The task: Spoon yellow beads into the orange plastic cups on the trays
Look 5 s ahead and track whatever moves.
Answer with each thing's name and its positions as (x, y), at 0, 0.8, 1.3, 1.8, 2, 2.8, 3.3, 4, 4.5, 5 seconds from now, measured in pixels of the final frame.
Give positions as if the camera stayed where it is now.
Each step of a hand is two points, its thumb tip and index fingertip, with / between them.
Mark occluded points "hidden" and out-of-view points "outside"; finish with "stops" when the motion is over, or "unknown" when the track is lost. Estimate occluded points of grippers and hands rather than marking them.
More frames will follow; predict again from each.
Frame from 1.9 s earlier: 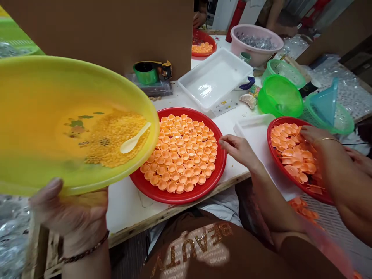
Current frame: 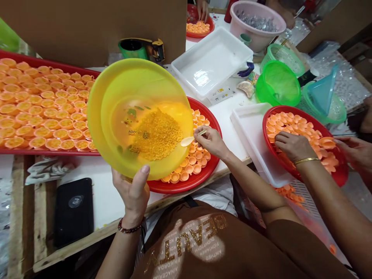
yellow plastic basin of beads: (140, 119) (156, 121) (158, 120) (137, 118) (138, 119) (140, 120) (154, 124) (149, 121) (150, 126) (143, 123)
small white plastic spoon: (193, 138) (204, 136) (207, 136) (208, 148) (210, 149) (206, 150) (197, 143) (215, 148) (210, 150) (217, 151)
left hand: (150, 164)/(131, 148) (159, 162)/(147, 146) (164, 164)/(150, 146) (149, 164)/(143, 150) (150, 166)/(143, 154) (152, 167)/(143, 154) (158, 167)/(149, 153) (158, 168)/(146, 153) (156, 171)/(146, 160) (152, 172)/(144, 160)
right hand: (193, 134)/(195, 136) (206, 131)/(206, 135) (210, 129)/(211, 134) (211, 146)/(211, 149) (212, 146)/(212, 148) (209, 150)/(206, 153) (199, 138)/(200, 142) (218, 150)/(214, 151) (213, 145)/(212, 147) (218, 149)/(216, 150)

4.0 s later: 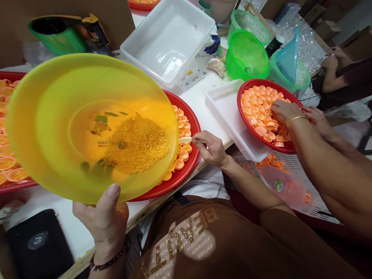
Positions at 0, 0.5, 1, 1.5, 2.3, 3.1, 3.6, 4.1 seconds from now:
yellow plastic basin of beads: (94, 129) (100, 134) (85, 133) (89, 140) (78, 142) (61, 149) (81, 151) (42, 161)
small white plastic spoon: (190, 140) (186, 143) (193, 143) (173, 146) (168, 151) (181, 157) (166, 155) (175, 158)
left hand: (122, 181)/(105, 167) (122, 185)/(109, 175) (116, 189)/(102, 177) (114, 193)/(103, 183) (110, 199)/(91, 187) (97, 208)/(78, 196) (109, 207)/(91, 195) (74, 222)/(75, 216)
right hand: (193, 143)/(190, 144) (187, 137)/(189, 140) (194, 141)/(193, 142) (173, 140)/(177, 143) (170, 151)/(169, 152) (185, 162)/(181, 164) (166, 149)/(170, 152) (179, 162)/(176, 164)

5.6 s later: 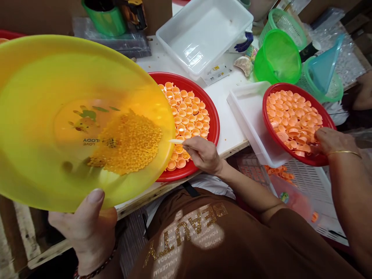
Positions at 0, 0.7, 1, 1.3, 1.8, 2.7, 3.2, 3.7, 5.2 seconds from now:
yellow plastic basin of beads: hidden (81, 123) (74, 121) (98, 114) (91, 116) (125, 111) (104, 106) (144, 108) (125, 101)
small white plastic spoon: (181, 142) (190, 136) (186, 138) (177, 138) (201, 131) (193, 133) (202, 132) (194, 134) (218, 123)
right hand: (185, 148)/(180, 149) (191, 131)/(192, 134) (189, 143)/(185, 144) (178, 136)/(177, 139) (200, 126)/(200, 130) (196, 128)/(196, 131) (207, 134)/(203, 135) (196, 129)/(196, 133) (220, 121)/(218, 124)

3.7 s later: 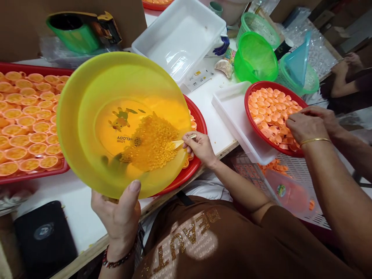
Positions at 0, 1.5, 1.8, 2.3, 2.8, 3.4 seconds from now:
yellow plastic basin of beads: (124, 126) (102, 122) (104, 119) (120, 122) (112, 123) (102, 124)
small white plastic spoon: (181, 142) (203, 128) (195, 130) (183, 135) (194, 129) (176, 135)
left hand: (141, 178)/(126, 162) (129, 175)/(118, 167) (132, 174)/(120, 163) (139, 173)/(124, 161) unknown
right hand: (182, 137)/(183, 140) (204, 126)/(204, 129) (198, 135)/(194, 135) (185, 130)/(186, 133) (196, 128)/(195, 130) (177, 129)/(179, 133)

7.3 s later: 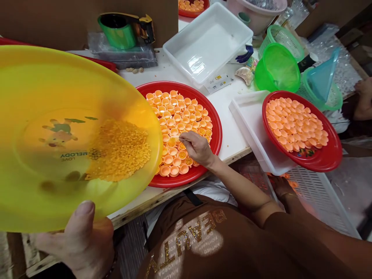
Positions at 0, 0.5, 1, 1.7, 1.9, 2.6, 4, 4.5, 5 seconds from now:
yellow plastic basin of beads: (52, 139) (87, 135) (53, 139) (77, 147) (52, 160) (70, 152) (71, 157) (67, 157) (78, 154)
small white plastic spoon: (178, 138) (164, 147) (182, 141) (170, 148) (177, 145) (162, 156) (173, 155) (193, 148) (187, 164)
left hand: (98, 200)/(73, 185) (120, 193)/(108, 190) (101, 198)/(78, 187) (122, 202)/(104, 192) (110, 214)/(87, 207) (124, 211)/(100, 202) (122, 216)/(99, 206) (113, 220)/(89, 211) (116, 221)/(94, 208)
right hand: (182, 140)/(180, 142) (161, 143)/(165, 146) (184, 141)/(183, 143) (168, 143)/(171, 146) (177, 140)/(179, 144) (160, 156)/(163, 156) (173, 150)/(176, 151) (193, 145)/(194, 146) (194, 165)/(190, 166)

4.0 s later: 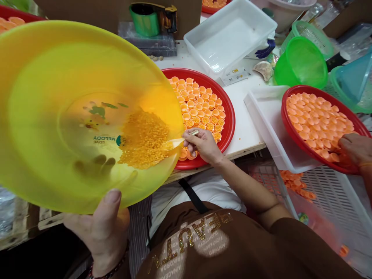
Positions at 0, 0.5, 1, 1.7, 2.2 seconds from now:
small white plastic spoon: (181, 139) (202, 137) (196, 150) (204, 139) (198, 137)
left hand: (125, 189)/(104, 175) (116, 190)/(94, 178) (119, 191)/(99, 175) (121, 188)/(103, 175) (124, 190)/(103, 177)
right hand: (182, 133)/(185, 137) (203, 132)/(204, 135) (203, 151)/(198, 152) (203, 135)/(204, 139) (198, 130)/(199, 135)

